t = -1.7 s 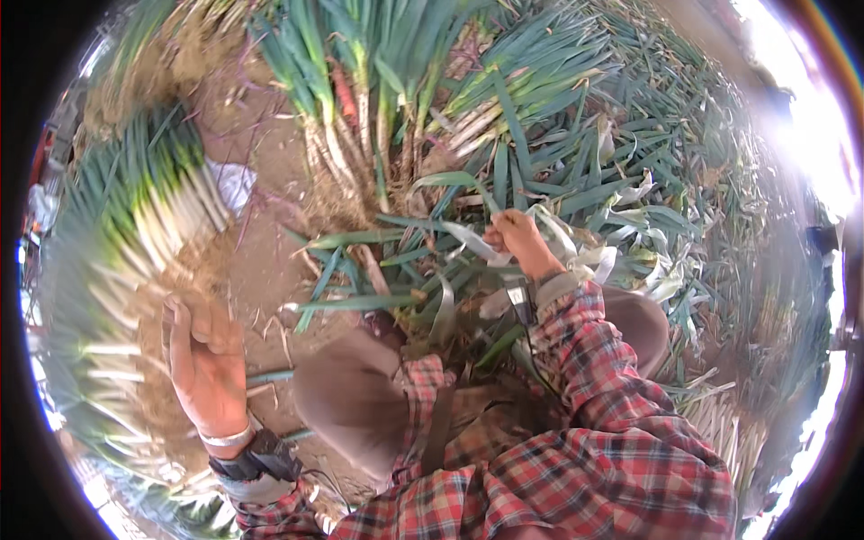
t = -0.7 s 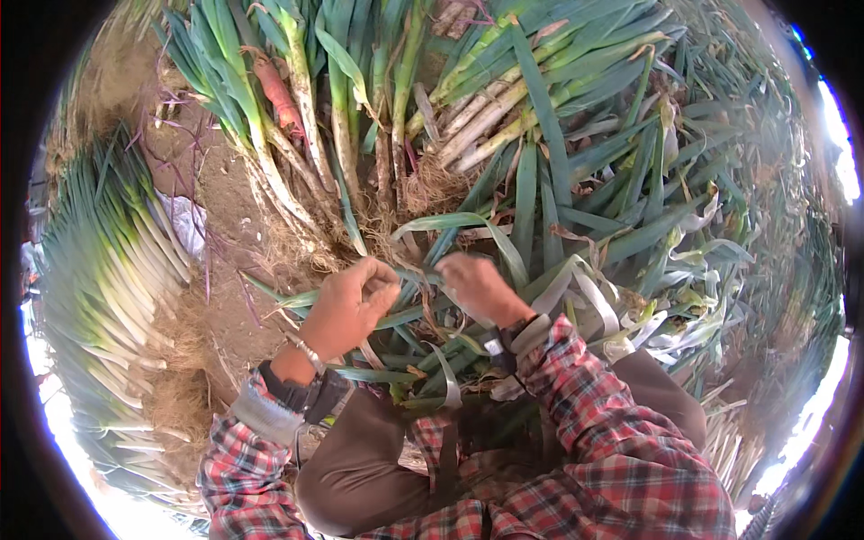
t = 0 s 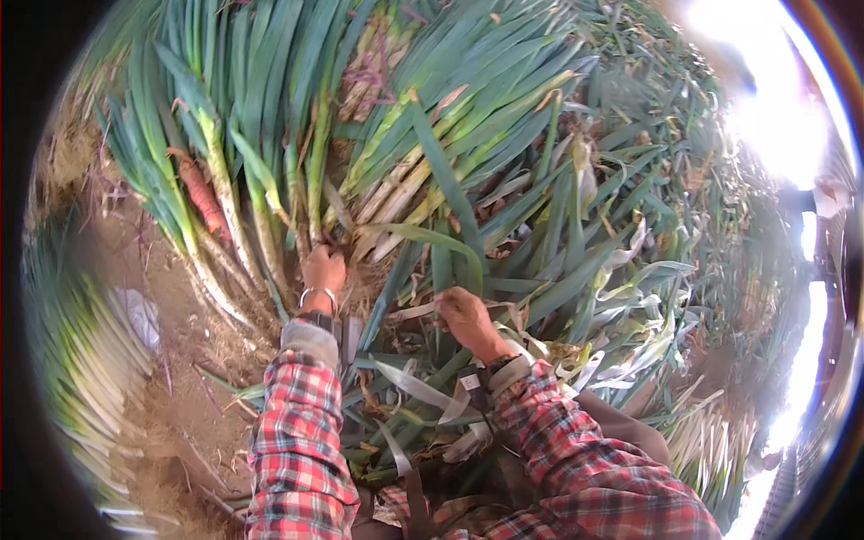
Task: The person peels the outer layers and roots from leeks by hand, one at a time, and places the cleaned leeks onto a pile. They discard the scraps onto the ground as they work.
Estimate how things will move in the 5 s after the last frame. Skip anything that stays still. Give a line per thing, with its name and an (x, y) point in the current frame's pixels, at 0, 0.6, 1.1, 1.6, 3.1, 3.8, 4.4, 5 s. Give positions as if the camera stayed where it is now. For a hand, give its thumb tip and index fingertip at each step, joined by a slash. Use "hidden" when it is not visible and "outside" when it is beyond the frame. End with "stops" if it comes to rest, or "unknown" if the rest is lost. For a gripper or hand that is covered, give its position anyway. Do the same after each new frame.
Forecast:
pink plastic string: hidden (345, 295) (297, 269) (147, 272) (222, 519) stops
slender leek: (429, 165) (429, 165) (429, 165) (429, 165) (395, 438) (281, 454) (414, 474) (374, 476)
left hand: (337, 243)/(328, 250) (340, 302)/(339, 308) (263, 290)/(270, 287) unknown
right hand: (436, 298)/(432, 298) (399, 291)/(396, 290) (398, 296)/(395, 298) (406, 252)/(407, 261) outside (627, 517)/(645, 503) outside outside

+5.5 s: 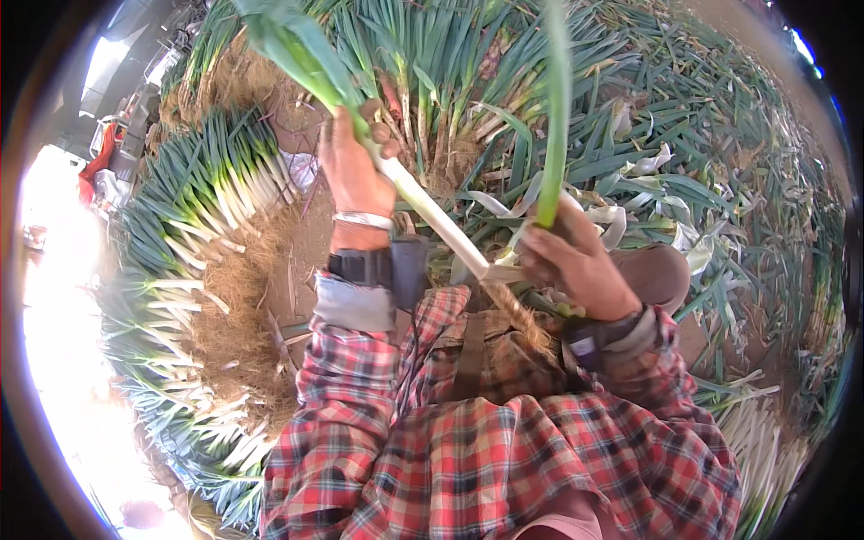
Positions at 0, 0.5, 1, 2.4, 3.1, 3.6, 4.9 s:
slender leek: (371, 146) (334, 144) (378, 161) (233, 168) (389, 177) (276, 130) (343, 163)
leek leaf with curled dry tip: (558, 115) (586, 153) (603, 179) stops
left hand: (335, 106)/(348, 97) (270, 114)/(301, 96) (326, 111)/(363, 100) (176, 158)/(197, 127) (278, 120)/(294, 107) (252, 144)/(285, 107) (325, 161)/(323, 135)
right hand: (532, 224)/(529, 219) (518, 197)/(513, 161) (428, 244)/(434, 230) (430, 253)/(426, 232) (499, 268)/(493, 259) (447, 283)/(446, 247) (438, 291)/(451, 271)

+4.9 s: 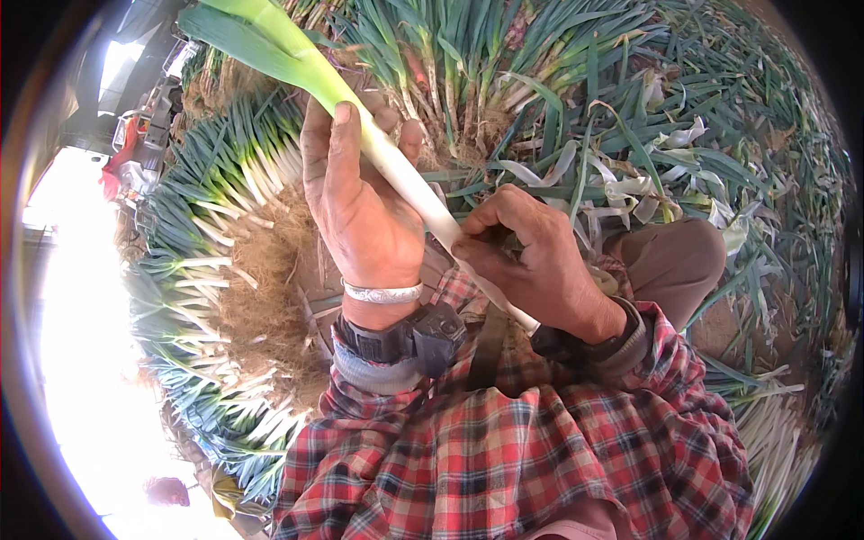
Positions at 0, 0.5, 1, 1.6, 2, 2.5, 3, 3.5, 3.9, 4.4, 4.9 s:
slender leek: (362, 128) (371, 131) (304, 135) (241, 139) (223, 147) (256, 149) (264, 160) (265, 177) (248, 192) (235, 236) (275, 289)
thin white leek skin: hidden hidden (525, 286) (531, 271) (592, 179) hidden hidden hidden hidden hidden hidden
left hand: (330, 115)/(330, 92) (334, 124)/(336, 87) (267, 118)/(283, 95) (201, 125)/(221, 106) (216, 137)/(207, 133) (230, 143)/(250, 118) (232, 158)/(245, 124) (236, 162)/(249, 156) (212, 180)/(225, 177) (228, 231)/(234, 224) (221, 320)/(220, 299)
right hand: (457, 250)/(470, 228) (480, 262)/(494, 250) (548, 287)/(554, 271) (537, 293)/(546, 281) (574, 238)/(580, 192) (476, 247)/(471, 225) (455, 245)/(465, 231) (519, 247)/(529, 237) (497, 226)/(487, 195) (522, 135)/(505, 104) (461, 231)/(445, 215)

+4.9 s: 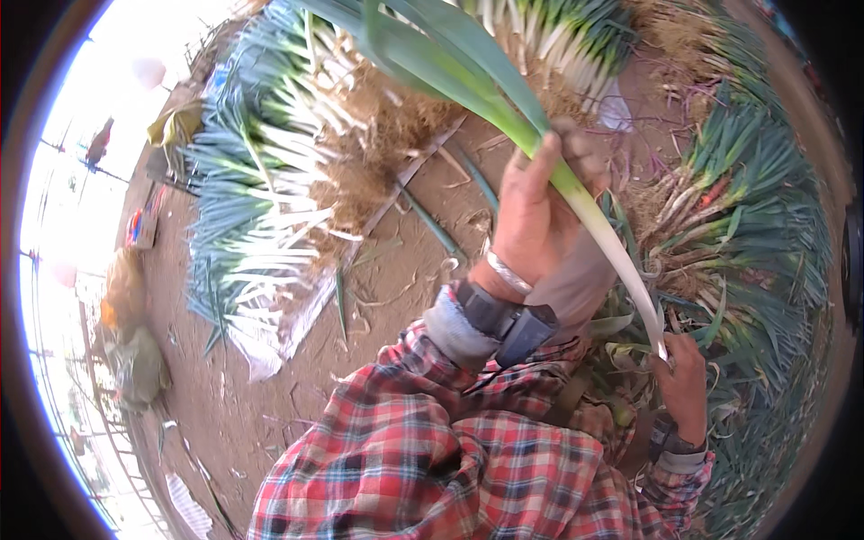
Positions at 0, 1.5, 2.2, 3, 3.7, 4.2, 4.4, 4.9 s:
thick leek with broad leaves: hidden (729, 324) (726, 311) (788, 337) (787, 332) (794, 350) (795, 361) (792, 331)
broad green leek leaf: hidden hidden hidden hidden hidden (817, 308) (818, 337) (790, 389)
left hand: (540, 133)/(557, 122) (785, 308)/(783, 356) (740, 282)/(729, 285) (681, 357)/(687, 347) (681, 378)/(692, 357) (808, 300)/(799, 295) (811, 325)/(807, 297) (809, 307)/(806, 286)
right hand: (649, 355)/(657, 337) (687, 320)/(681, 322) (701, 299)/(698, 300) (776, 331)/(772, 320) (739, 360)/(741, 340) (757, 367)/(765, 340) (778, 361)/(779, 345) (742, 387)/(748, 384)

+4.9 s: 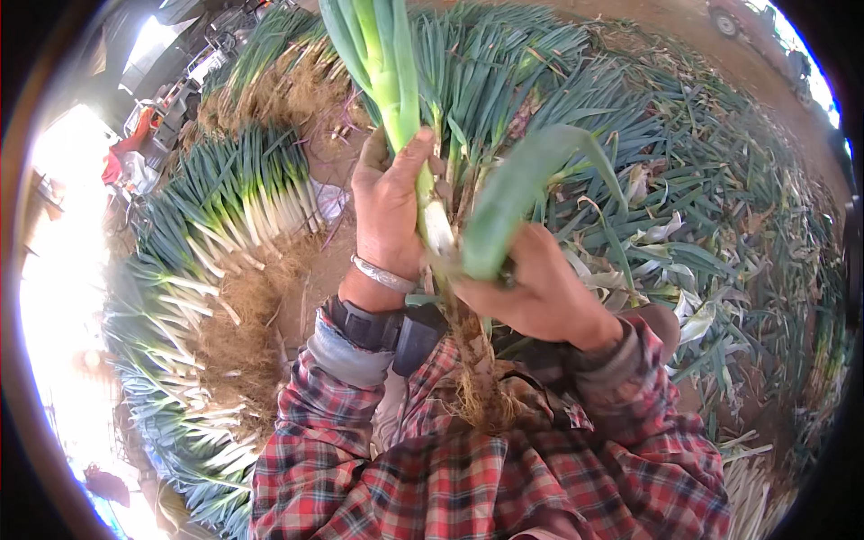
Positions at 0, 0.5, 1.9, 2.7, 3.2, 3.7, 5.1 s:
thick leek with broad leaves: (421, 182) (394, 197) (441, 208) (454, 203) (389, 188) (270, 175) (260, 235)
pale leek sheath: hidden hidden (461, 280) (475, 294) (466, 308) (493, 326) hidden
left hand: (421, 131)/(412, 123) (362, 145)/(391, 129) (383, 121)/(442, 128) (446, 148)/(448, 146) (365, 131)/(385, 136) (233, 143)/(250, 145) (250, 212)/(247, 211)
right hand: (454, 280)/(465, 263) (532, 267)/(534, 240) (551, 254)/(559, 239) (495, 320)/(505, 307) (489, 321)/(494, 313) (524, 360)/(539, 353) (480, 305)/(480, 270)

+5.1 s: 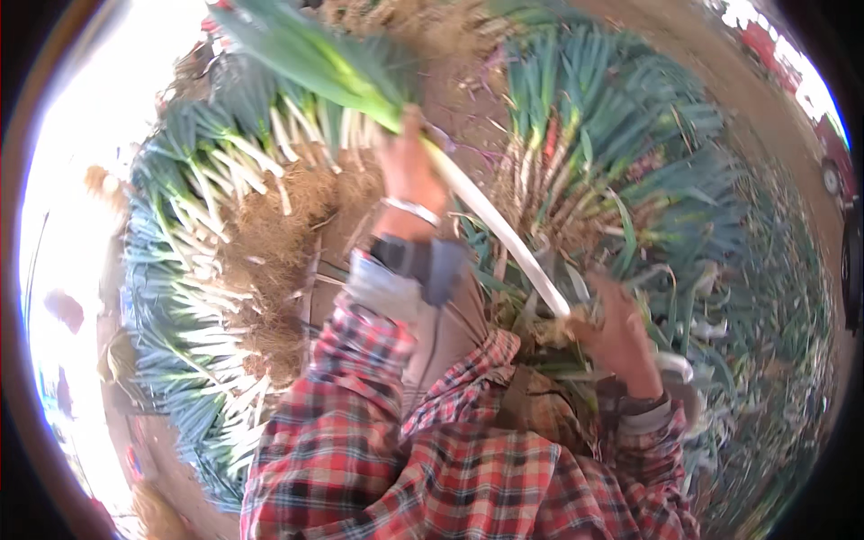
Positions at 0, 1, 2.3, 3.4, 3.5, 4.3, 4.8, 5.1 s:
thick leek with broad leaves: (421, 142) (572, 276) hidden hidden hidden hidden hidden hidden
leek with yellowish stalk: hidden hidden hidden (643, 242) (641, 244) (637, 263) (640, 242) (607, 218)
green leek leaf with dry tip: hidden hidden hidden hidden hidden hidden (711, 203) (649, 259)
left hand: (404, 111)/(396, 109) (314, 147)/(354, 114) (313, 196)/(317, 209) (558, 196)/(559, 204) (559, 197)/(560, 205) (577, 315)/(571, 305) (605, 223)/(591, 217) (639, 156)/(624, 149)
right hand: (573, 322)/(585, 290) (640, 405)/(644, 386) (615, 272)/(610, 275) (598, 233)/(595, 242) (600, 234)/(598, 242) (631, 255)/(617, 255) (647, 247)/(644, 230) (612, 279)/(626, 271)

